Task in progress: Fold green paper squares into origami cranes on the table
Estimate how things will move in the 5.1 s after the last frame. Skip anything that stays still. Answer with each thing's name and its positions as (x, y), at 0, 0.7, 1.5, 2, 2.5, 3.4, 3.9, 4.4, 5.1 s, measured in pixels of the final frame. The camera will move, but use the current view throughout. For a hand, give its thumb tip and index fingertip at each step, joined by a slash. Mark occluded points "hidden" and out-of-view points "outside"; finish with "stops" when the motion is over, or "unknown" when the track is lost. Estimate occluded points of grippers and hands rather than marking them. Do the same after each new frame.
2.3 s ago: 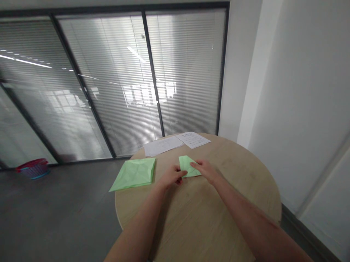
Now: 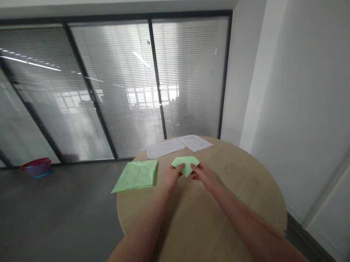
folded green origami paper: (186, 164) (190, 177) (191, 182) (191, 178) (190, 164) (188, 177) (190, 172) (191, 170) (191, 168)
left hand: (185, 164)/(185, 163) (187, 171)/(186, 176) (189, 172)/(189, 176) (185, 170)/(185, 174) (184, 162)/(189, 166) (186, 166)/(188, 165) (185, 164)/(187, 171) (185, 169)/(185, 168) (188, 175)/(188, 161)
right hand: (191, 165)/(189, 165) (190, 172)/(191, 175) (192, 170)/(192, 172) (194, 167)/(195, 170) (191, 168)/(191, 167) (190, 173)/(192, 158) (195, 167)/(191, 162) (198, 164)/(193, 159) (194, 165)/(194, 159)

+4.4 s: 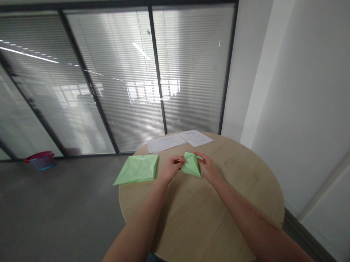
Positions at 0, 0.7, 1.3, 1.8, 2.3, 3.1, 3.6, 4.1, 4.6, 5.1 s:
left hand: (185, 163)/(185, 162) (188, 169)/(187, 155) (183, 170)/(187, 155) (182, 168)/(186, 155) (183, 162)/(185, 155) (184, 158)/(189, 157) (188, 160)/(189, 156) (186, 160)/(187, 157) (181, 162)/(181, 156) (183, 159)/(183, 155)
right hand: (198, 159)/(193, 154) (194, 159)/(194, 154) (192, 162)/(193, 154) (196, 163)/(194, 154) (194, 165)/(193, 155) (194, 160)/(194, 157) (193, 161)/(195, 157) (195, 160)/(197, 157) (193, 163)/(194, 162) (191, 163)/(192, 161)

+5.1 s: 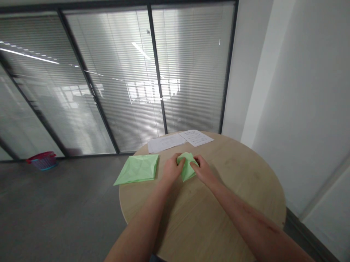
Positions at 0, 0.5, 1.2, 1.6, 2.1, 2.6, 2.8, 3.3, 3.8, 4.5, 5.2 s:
folded green origami paper: (187, 166) (190, 165) (192, 172) (193, 174) (193, 175) (188, 163) (189, 165) (187, 172) (187, 180) (190, 166) (187, 155)
left hand: (183, 159)/(183, 155) (184, 156)/(182, 151) (191, 168)/(192, 162) (193, 170)/(194, 165) (192, 169)/(194, 168) (185, 157)/(186, 156) (187, 160)/(188, 163) (187, 160)/(186, 165) (180, 155)/(182, 157) (187, 162)/(187, 164) (187, 158)/(192, 158)
right hand: (191, 162)/(192, 160) (192, 161)/(191, 158) (195, 161)/(194, 156) (195, 161)/(194, 159) (199, 154)/(195, 153) (191, 160)/(188, 157) (190, 163)/(188, 161) (188, 169)/(189, 170) (188, 177)/(189, 177) (190, 165)/(189, 167) (190, 161)/(188, 159)

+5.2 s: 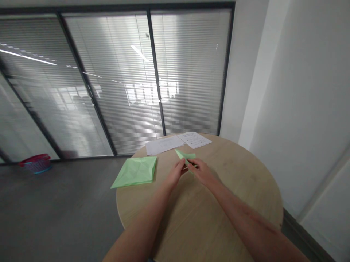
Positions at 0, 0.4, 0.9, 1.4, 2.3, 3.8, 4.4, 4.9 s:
folded green origami paper: (186, 157) (184, 162) (187, 165) (186, 169) (179, 163) (185, 171) (189, 163) (192, 164)
left hand: (186, 160)/(190, 161) (184, 161)/(187, 162) (183, 159)/(185, 161) (187, 164)/(186, 163) (180, 160)/(179, 159) (185, 161)/(186, 167) (182, 159)/(180, 155) (184, 169)/(190, 168)
right hand: (189, 164)/(187, 162) (189, 168)/(184, 165) (193, 162)/(193, 160) (191, 165)/(192, 165) (189, 168)/(187, 164) (190, 165)/(191, 168) (193, 160)/(195, 164) (193, 161)/(195, 160)

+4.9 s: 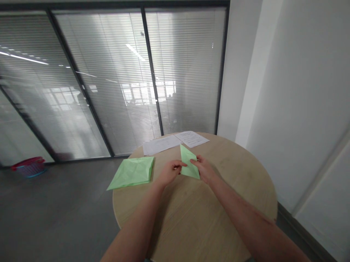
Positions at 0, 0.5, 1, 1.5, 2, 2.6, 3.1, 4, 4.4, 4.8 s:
folded green origami paper: (189, 163) (188, 164) (187, 163) (188, 161) (187, 163) (192, 159) (197, 156) (196, 155) (192, 160) (189, 164)
left hand: (181, 169)/(187, 167) (184, 170)/(188, 172) (182, 165)/(181, 155) (183, 162)/(183, 163) (183, 162)/(182, 167) (187, 169)/(186, 174) (187, 175)/(186, 180) (189, 169)/(188, 176) (185, 163)/(184, 159) (184, 166)/(185, 160)
right hand: (190, 161)/(192, 159) (188, 163)/(189, 162) (187, 163)/(184, 164) (187, 162)/(186, 163) (186, 163)/(187, 166) (191, 159)/(192, 162) (196, 155)/(198, 159) (194, 156)/(195, 158) (192, 159)/(191, 160) (191, 160)/(188, 160)

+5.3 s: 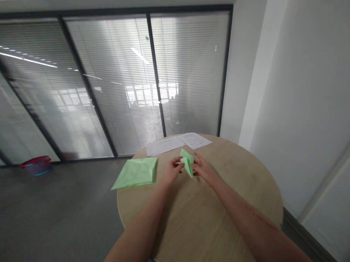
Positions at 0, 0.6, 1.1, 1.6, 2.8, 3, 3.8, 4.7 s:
right hand: (191, 164)/(194, 154) (190, 166)/(191, 157) (190, 166)/(193, 158) (196, 162)/(196, 156) (195, 166)/(192, 160) stops

